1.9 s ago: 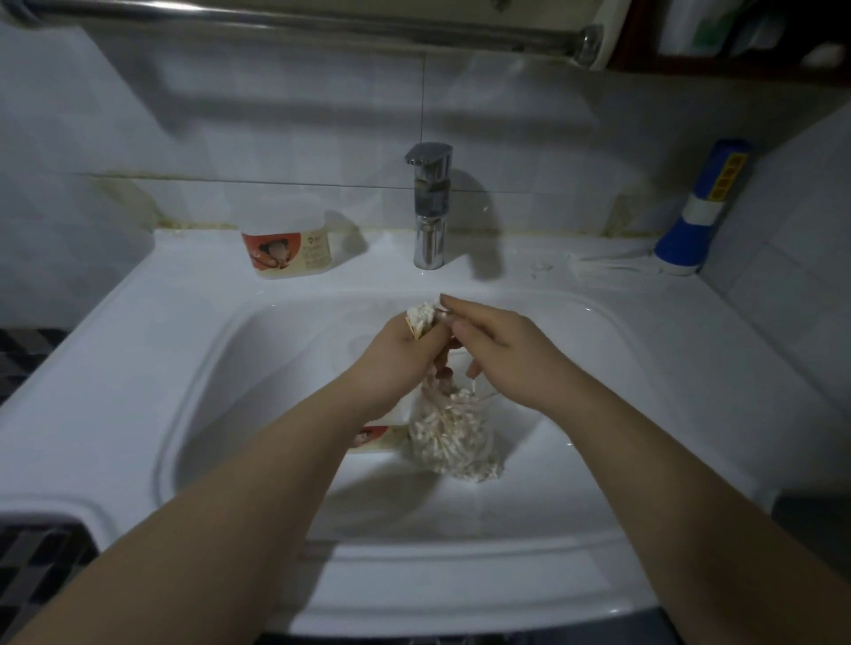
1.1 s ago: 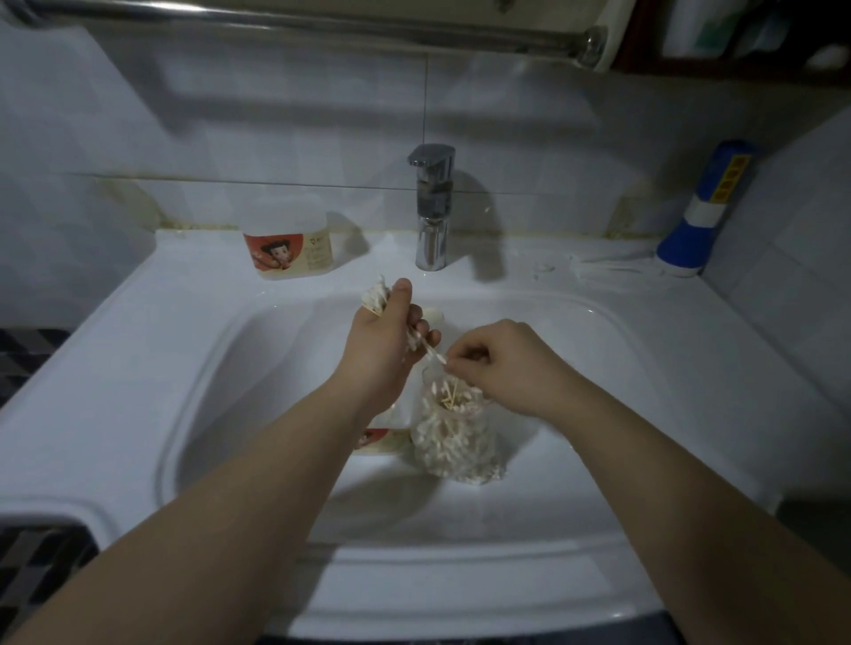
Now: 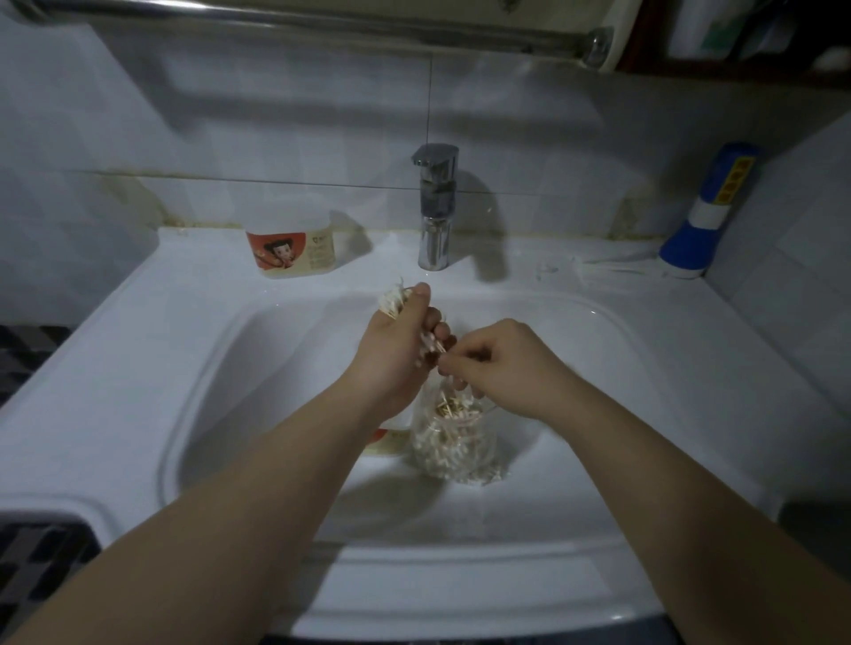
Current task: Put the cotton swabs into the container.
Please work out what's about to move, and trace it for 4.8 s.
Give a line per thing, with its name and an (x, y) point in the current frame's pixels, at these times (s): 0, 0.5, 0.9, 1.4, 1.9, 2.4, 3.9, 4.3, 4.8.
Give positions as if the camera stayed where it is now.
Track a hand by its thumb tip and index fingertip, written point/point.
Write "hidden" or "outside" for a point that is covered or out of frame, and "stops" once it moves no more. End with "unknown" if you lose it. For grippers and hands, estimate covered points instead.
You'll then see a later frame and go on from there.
bunch of cotton swabs: (400, 307) (423, 319) (409, 312) (422, 320) (436, 333) (398, 313) (433, 326) (446, 337) (443, 333)
left hand: (426, 286)/(425, 308) (458, 312)/(449, 335) (439, 300)/(437, 318) (458, 313)/(458, 341) (466, 344)/(482, 336) (429, 305)/(424, 313) (462, 318)/(463, 350) (476, 340)/(488, 351) (471, 333)/(464, 357)
right hand: (440, 357)/(442, 375) (448, 357)/(450, 370) (426, 383)/(440, 370) (432, 367)/(447, 296) (432, 386)/(425, 294) (435, 418)/(437, 396) (477, 348)/(472, 345) (469, 320)/(462, 324) (470, 307)/(452, 278)

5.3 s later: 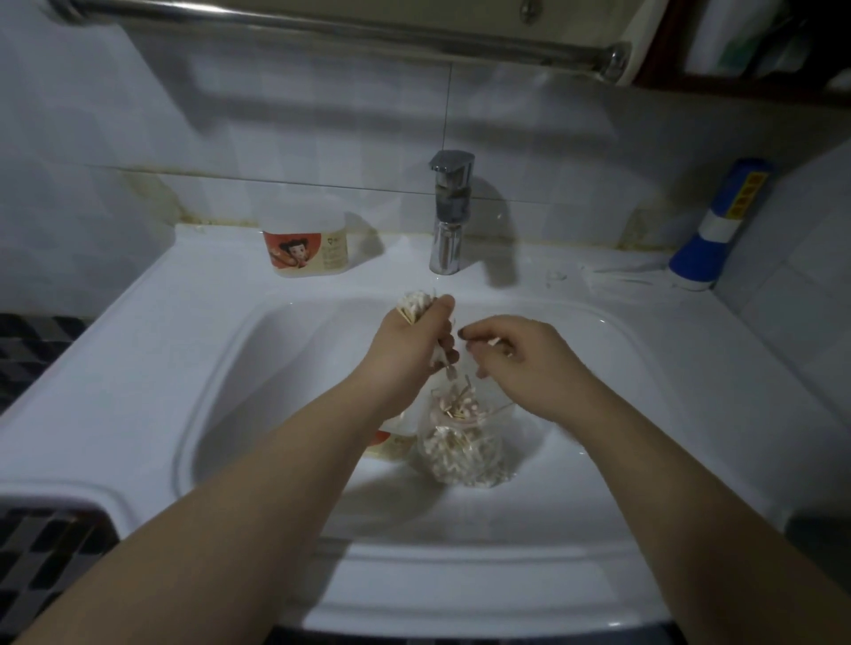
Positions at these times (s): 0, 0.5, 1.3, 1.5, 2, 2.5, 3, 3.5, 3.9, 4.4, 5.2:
bunch of cotton swabs: (418, 313) (394, 314) (431, 326) (434, 329) (451, 341) (409, 316) (418, 320) (422, 320) (430, 321) (452, 334) (425, 314)
left hand: (453, 299)/(448, 325) (406, 281)/(416, 307) (461, 323)/(473, 335) (464, 320)/(478, 332) (491, 342)/(500, 347) (443, 308)/(440, 317) (451, 315)/(451, 319) (453, 317)/(453, 324) (453, 314)/(460, 324) (483, 332)/(494, 353) (451, 297)/(453, 325)
right hand: (474, 341)/(458, 331) (472, 365)/(480, 387) (445, 382)/(471, 347) (442, 407)/(444, 303) (440, 403)/(449, 296) (461, 355)/(458, 360) (453, 410)/(456, 412) (471, 394)/(473, 385) (489, 349)/(488, 336) (485, 334)/(479, 316) (444, 362)/(446, 331)

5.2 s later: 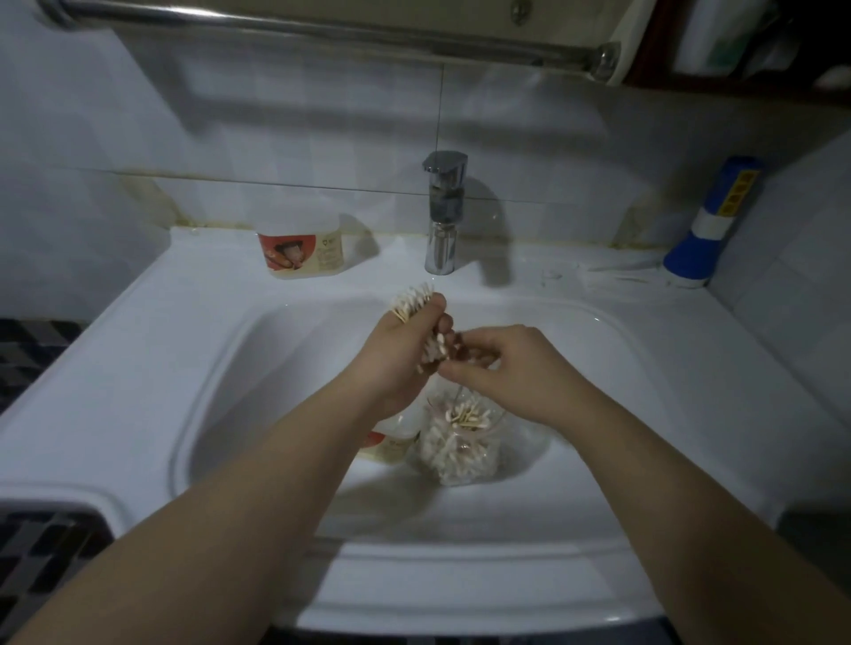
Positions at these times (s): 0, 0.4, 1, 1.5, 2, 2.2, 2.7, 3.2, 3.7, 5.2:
bunch of cotton swabs: (419, 314) (413, 314) (426, 319) (444, 335) (431, 330) (403, 316) (414, 321) (418, 321) (434, 335) (442, 333)
clear plastic bag of cotton swabs: (461, 438) (461, 438) (461, 438) (461, 438) (461, 438) (461, 438) (458, 447) (478, 423) stops
left hand: (445, 297)/(447, 324) (434, 293)/(437, 312) (455, 313)/(458, 340) (480, 329)/(490, 342) (464, 318)/(469, 333) (435, 307)/(435, 319) (447, 313)/(445, 323) (448, 315)/(445, 328) (460, 340)/(458, 355) (470, 325)/(477, 346)
right hand: (439, 362)/(441, 331) (459, 361)/(464, 385) (436, 379)/(463, 366) (441, 393)/(446, 295) (439, 396)/(445, 296) (452, 394)/(438, 361) (457, 417)/(445, 416) (489, 375)/(477, 375) (489, 361)/(464, 354) (492, 327)/(488, 323)

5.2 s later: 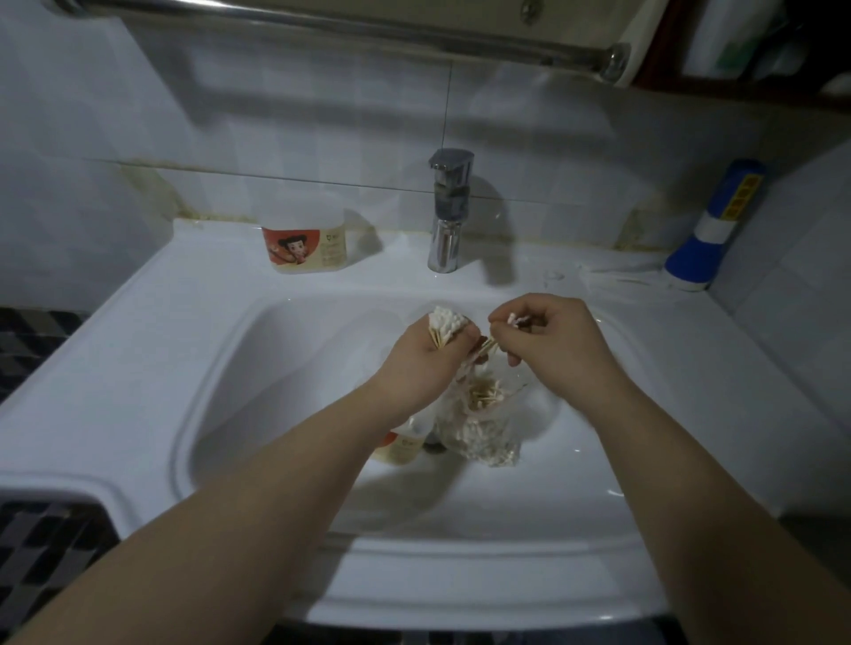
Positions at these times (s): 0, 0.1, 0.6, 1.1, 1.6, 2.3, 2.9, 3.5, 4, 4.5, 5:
bunch of cotton swabs: (445, 330) (454, 333) (450, 333) (438, 323) (446, 333) (434, 319) (444, 324) (452, 332) (461, 338) (453, 329) (436, 317)
left hand: (474, 323)/(480, 343) (485, 331)/(502, 351) (482, 335)/(481, 358) (463, 321)/(457, 339) (467, 335)/(464, 354) (457, 314)/(458, 338) (461, 320)/(470, 333) (477, 328)/(481, 339) (481, 353)/(485, 353) (482, 327)/(500, 322) (469, 312)/(482, 318)
right hand: (495, 325)/(491, 321) (488, 324)/(485, 317) (475, 318)/(455, 300) (473, 407)/(463, 395) (491, 362)/(485, 375) (481, 356)/(476, 355) (485, 343)/(478, 335) (498, 332)/(491, 325) (509, 294)/(492, 294) (507, 287)/(477, 312) (474, 306)/(467, 331)

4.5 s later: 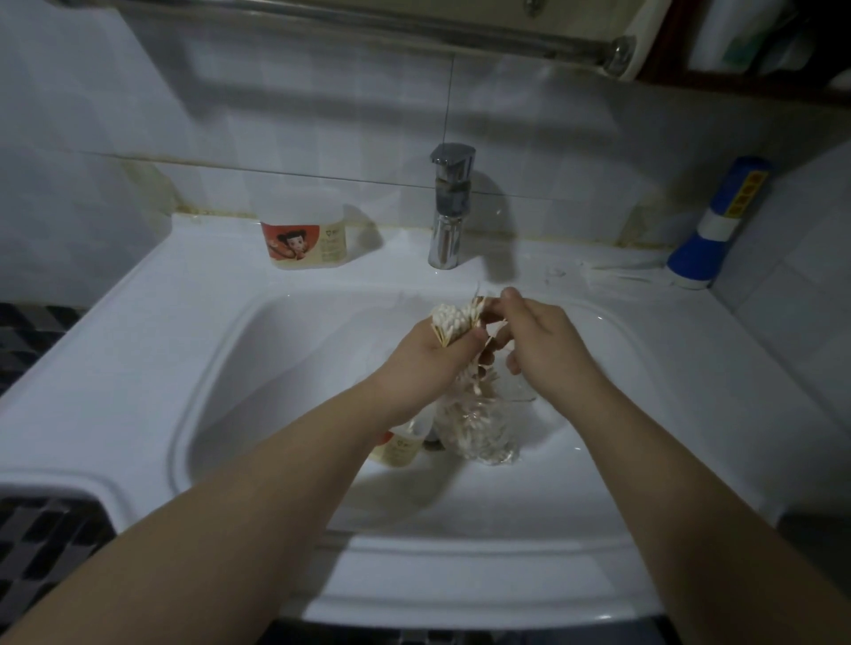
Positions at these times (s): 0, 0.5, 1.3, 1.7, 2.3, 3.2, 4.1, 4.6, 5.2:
bunch of cotton swabs: (453, 326) (437, 313) (423, 310) (427, 307) (457, 325) (451, 336) (429, 323) (436, 326) (457, 332)
left hand: (483, 324)/(501, 319) (470, 309)/(484, 315) (448, 288)/(451, 306) (454, 292)/(459, 306) (490, 331)/(490, 349) (481, 327)/(489, 334) (463, 314)/(459, 320) (464, 328)/(465, 332) (485, 334)/(490, 346)
right hand: (509, 284)/(478, 309) (475, 302)/(468, 328) (453, 366)/(461, 385) (490, 311)/(496, 328) (491, 313)/(473, 271) (451, 383)/(458, 286) (466, 410)/(451, 395) (480, 358)/(473, 364) (495, 320)/(488, 324)

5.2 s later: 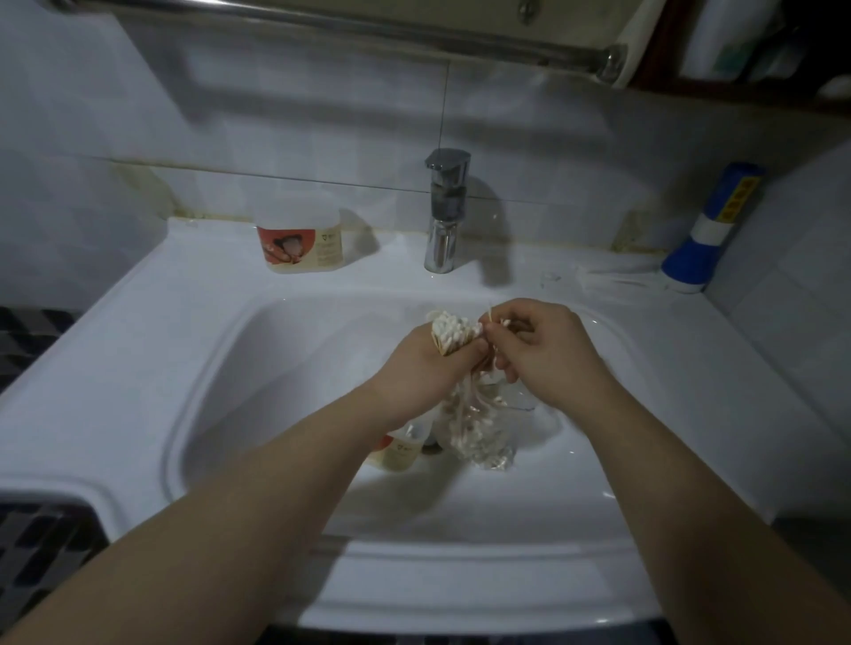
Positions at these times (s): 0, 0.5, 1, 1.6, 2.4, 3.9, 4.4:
bunch of cotton swabs: (452, 336) (454, 339) (432, 323) (431, 319) (426, 319) (440, 341) (439, 339)
left hand: (480, 338)/(485, 350) (485, 359)/(490, 350) (460, 328)/(471, 333) (461, 320)/(464, 321) (458, 322)/(463, 325) (476, 336)/(486, 336) (467, 338)/(472, 338)
right hand: (490, 324)/(483, 328) (486, 316)/(478, 293) (488, 335)/(459, 318) (471, 398)/(463, 408) (472, 359)/(472, 372) (445, 383)/(452, 291) (450, 380)/(454, 301)

